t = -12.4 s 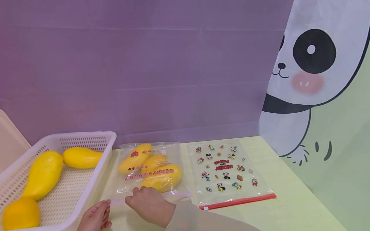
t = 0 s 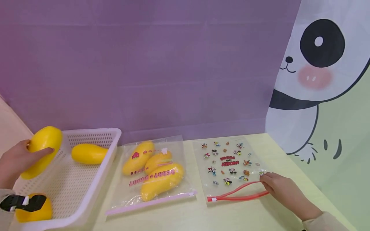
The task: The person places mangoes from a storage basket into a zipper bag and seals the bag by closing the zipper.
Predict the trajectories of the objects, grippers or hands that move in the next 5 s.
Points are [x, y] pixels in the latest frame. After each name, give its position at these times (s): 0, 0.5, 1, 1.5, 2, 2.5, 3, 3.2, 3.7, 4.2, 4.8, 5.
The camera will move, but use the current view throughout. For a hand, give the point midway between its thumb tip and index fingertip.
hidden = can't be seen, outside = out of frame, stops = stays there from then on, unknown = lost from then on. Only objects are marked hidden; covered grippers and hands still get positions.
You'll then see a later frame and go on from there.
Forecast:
large yellow mango: [42, 151] [50, 148] [71, 147] [93, 154] [119, 167] [141, 173] [166, 182] [175, 184] [198, 192] [218, 199] [230, 204] [232, 203]
left hand: [40, 146] [48, 141] [71, 142] [91, 150] [114, 164] [137, 171] [159, 180] [167, 182] [189, 190] [209, 196] [221, 201] [223, 200]

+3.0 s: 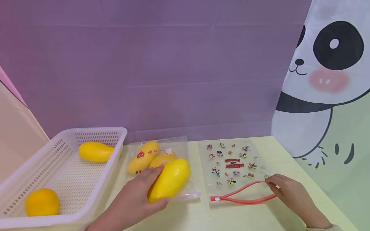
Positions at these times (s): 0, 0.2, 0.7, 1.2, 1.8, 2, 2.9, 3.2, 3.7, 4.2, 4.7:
large yellow mango: [169, 182] [178, 185] [201, 193] [221, 201] [234, 207] [236, 206] [245, 203] [247, 200] [248, 195] [246, 193] [242, 193]
left hand: [162, 179] [171, 182] [192, 191] [212, 197] [224, 203] [226, 203] [238, 202] [240, 199] [242, 195] [242, 192] [242, 192]
right hand: [259, 182] [259, 182] [259, 182] [254, 182] [254, 183] [255, 183] [253, 183] [253, 182] [252, 182] [253, 181] [250, 178]

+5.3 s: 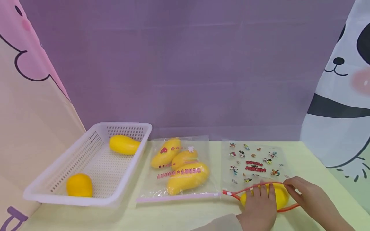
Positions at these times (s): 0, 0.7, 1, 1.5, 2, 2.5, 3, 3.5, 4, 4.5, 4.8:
large yellow mango: [265, 197] [266, 193] [266, 192] [266, 188] [266, 184] [264, 183] stops
left hand: [267, 195] [267, 194] [269, 193] [268, 191] [264, 190] [264, 190] [264, 198] [262, 204] [225, 181] [185, 170] [168, 161]

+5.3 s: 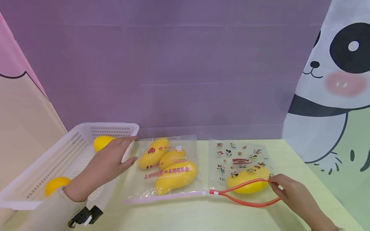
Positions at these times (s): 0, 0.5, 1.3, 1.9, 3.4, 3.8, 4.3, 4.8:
left hand: [132, 147] [112, 140] [105, 135] [107, 138] [110, 145] [111, 144] [109, 146] [107, 149]

